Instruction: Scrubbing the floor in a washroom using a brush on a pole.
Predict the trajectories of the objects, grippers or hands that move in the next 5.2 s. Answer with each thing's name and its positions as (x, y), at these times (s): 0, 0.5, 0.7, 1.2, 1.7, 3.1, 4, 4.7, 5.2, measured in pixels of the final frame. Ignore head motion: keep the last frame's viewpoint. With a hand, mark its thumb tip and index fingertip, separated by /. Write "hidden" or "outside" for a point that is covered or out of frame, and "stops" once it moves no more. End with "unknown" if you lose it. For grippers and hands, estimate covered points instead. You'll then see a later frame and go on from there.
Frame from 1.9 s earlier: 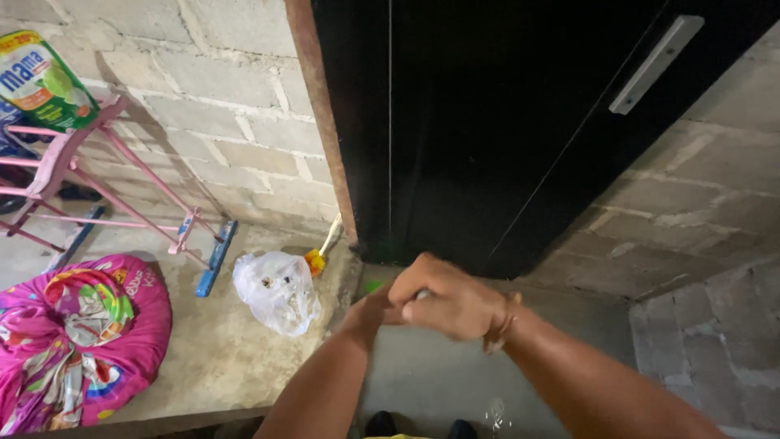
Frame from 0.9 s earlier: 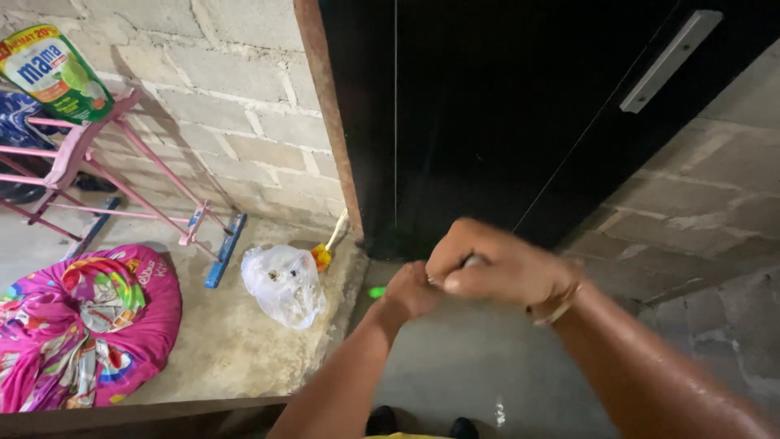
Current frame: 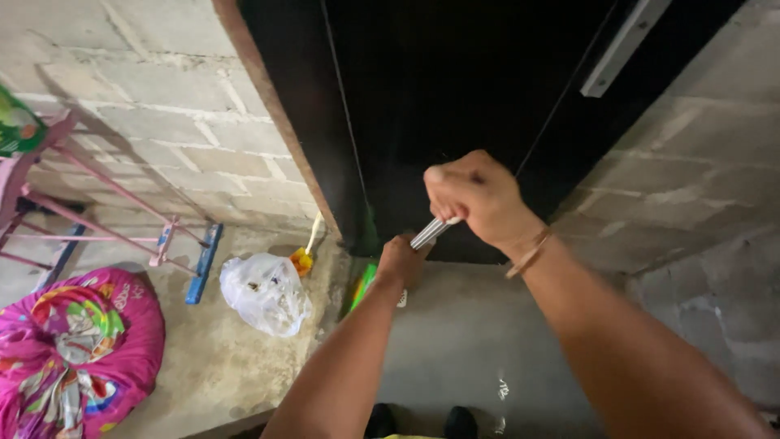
green scrub brush on a metal pole: (419, 241) (451, 226) (438, 230) (455, 235) (450, 239) (434, 251) (559, 297) (390, 263) (379, 271)
left hand: (432, 244)/(424, 245) (454, 237)/(454, 232) (448, 231)/(441, 237) (463, 240)/(454, 251) (460, 242)/(450, 250) (447, 252)/(428, 262) (558, 274)/(563, 253) (412, 242)/(406, 229) (401, 250)/(401, 234)
right hand: (439, 179)/(470, 212) (527, 123)/(529, 180) (475, 136)/(481, 176) (530, 134)/(538, 170) (517, 138)/(520, 177) (427, 150)/(461, 190) (498, 204)/(513, 226) (328, 203)/(365, 219) (299, 257)/(321, 261)

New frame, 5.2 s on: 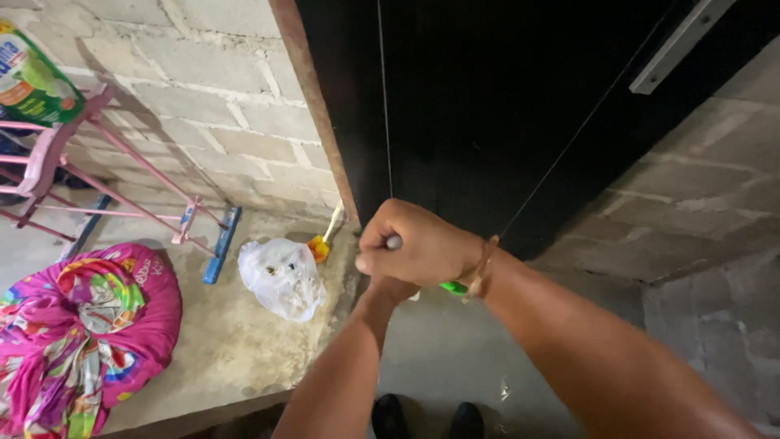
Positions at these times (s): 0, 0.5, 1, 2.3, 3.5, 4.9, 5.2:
green scrub brush on a metal pole: (427, 276) (396, 284) (399, 296) (506, 273) (497, 255) outside outside
left hand: (441, 254)/(442, 238) (413, 267)/(420, 269) (403, 272)/(414, 255) (512, 267)/(499, 269) (508, 249)/(490, 261) outside outside
right hand: (363, 258)/(381, 263) (366, 314)/(404, 304) (378, 335)/(382, 336) (642, 196)/(598, 248) (546, 150)/(559, 197) outside outside

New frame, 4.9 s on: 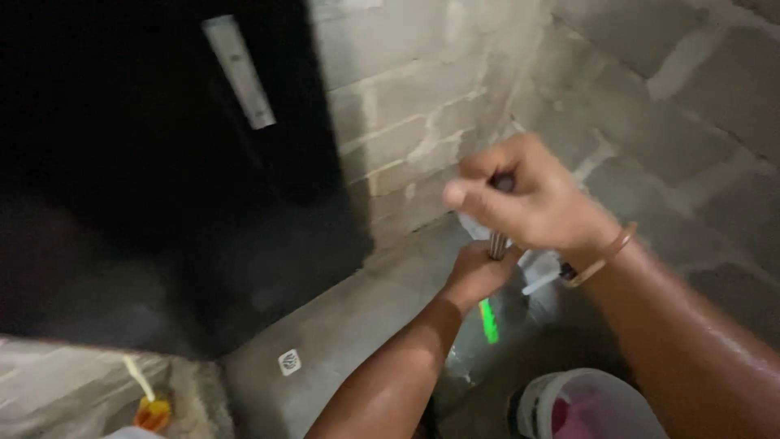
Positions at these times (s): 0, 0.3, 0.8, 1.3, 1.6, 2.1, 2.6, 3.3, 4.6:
green scrub brush on a metal pole: (496, 254) (492, 235) (412, 232) (478, 191) (448, 192) (430, 190) (506, 174) (429, 188) (428, 200)
left hand: (519, 248)/(505, 259) (505, 233)/(498, 230) (423, 232)/(413, 249) (486, 190)/(482, 192) (460, 187)/(454, 190) (436, 207)/(421, 216) (503, 163)/(496, 146) (432, 205)/(418, 210) (430, 212)/(414, 220)
right hand: (449, 193)/(491, 211) (458, 189)/(492, 205) (412, 130)/(446, 158) (444, 148)/(488, 157) (421, 165)/(441, 180) (442, 90)/(475, 113) (445, 138)/(488, 140) (444, 88)/(479, 108) (425, 105)/(468, 129)

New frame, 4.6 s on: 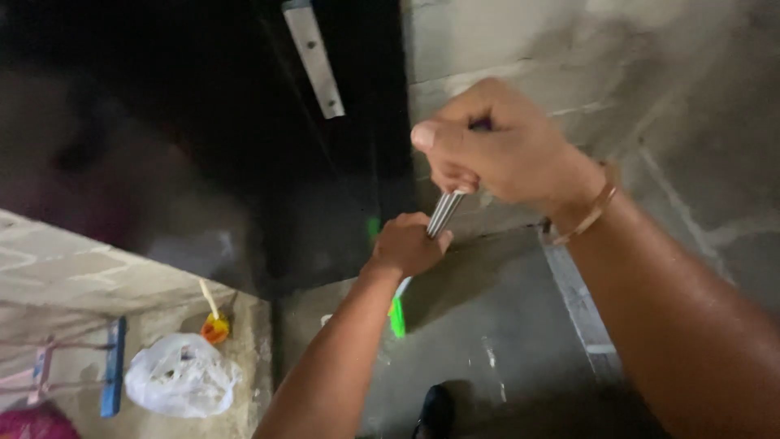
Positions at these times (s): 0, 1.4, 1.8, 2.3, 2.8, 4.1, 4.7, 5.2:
green scrub brush on a metal pole: (434, 232) (415, 295) (475, 360) (423, 352) (369, 392) outside outside outside
left hand: (450, 236)/(433, 237) (448, 287)/(445, 274) (543, 358)/(553, 336) (452, 348)/(449, 333) (433, 360)/(425, 351) (300, 413)/(291, 399) (268, 411)/(268, 418) (238, 406)/(252, 415)
right hand: (421, 142)/(472, 180) (368, 282)/(418, 307) (413, 404)/(446, 410) (397, 349)/(422, 379) (273, 436)/outside (140, 329)/(171, 358) outside outside

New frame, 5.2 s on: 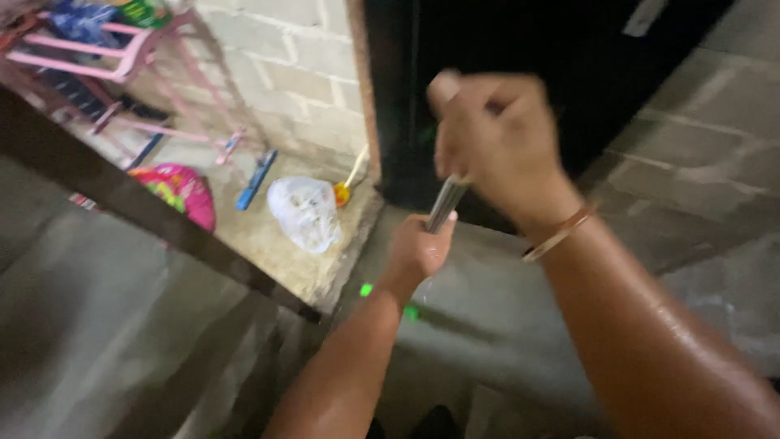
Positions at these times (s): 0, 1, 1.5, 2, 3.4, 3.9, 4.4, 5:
green scrub brush on a metal pole: (433, 228) (416, 229) (467, 191) (463, 103) (602, 117) (525, 79) (456, 92) (404, 93)
left hand: (453, 217)/(441, 236) (432, 224)/(426, 233) (482, 192)/(458, 213) (490, 146)/(471, 161) (603, 156)/(594, 162) (534, 118)/(530, 112) (462, 126)/(467, 112) (415, 101)/(424, 104)
right hand: (436, 90)/(456, 149) (385, 159)/(414, 188) (464, 33)/(489, 80) outside outside/(636, 38) outside outside/(437, 8) (343, 29)/(375, 45)

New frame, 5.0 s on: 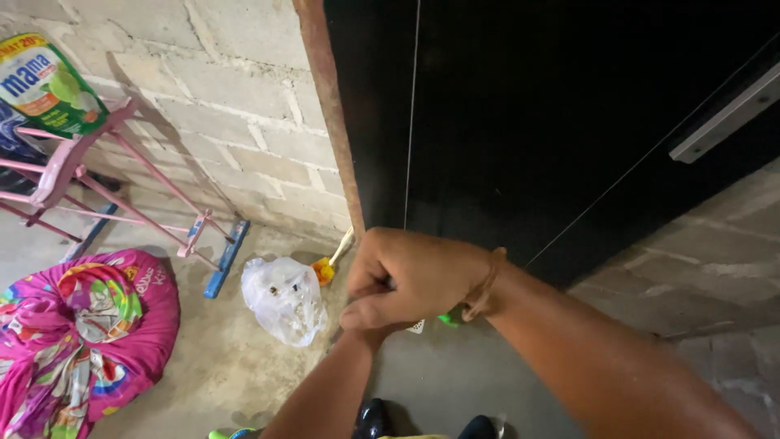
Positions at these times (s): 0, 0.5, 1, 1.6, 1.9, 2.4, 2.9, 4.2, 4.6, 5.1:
green scrub brush on a metal pole: (420, 305) (327, 333) (385, 329) (482, 408) (483, 401) (509, 344) (526, 291) (658, 387) (609, 338) (570, 340)
left hand: (422, 266)/(431, 260) (411, 321)/(425, 287) (429, 323)/(421, 299) (475, 359)/(451, 359) (468, 366)/(444, 370) (492, 322)/(482, 311) (508, 292)/(512, 287) (663, 390)/(670, 367) (595, 344)/(572, 334) (552, 291)/(557, 303)
right hand: (349, 321)/(393, 316) (297, 387)/(352, 364) (337, 423)/(399, 387) (603, 336)/(588, 357) (559, 394)/(578, 411) (624, 309)/(629, 349) (674, 220)/(660, 271) (697, 356)/(702, 389) (689, 286)/(735, 346) (516, 310)/(575, 326)

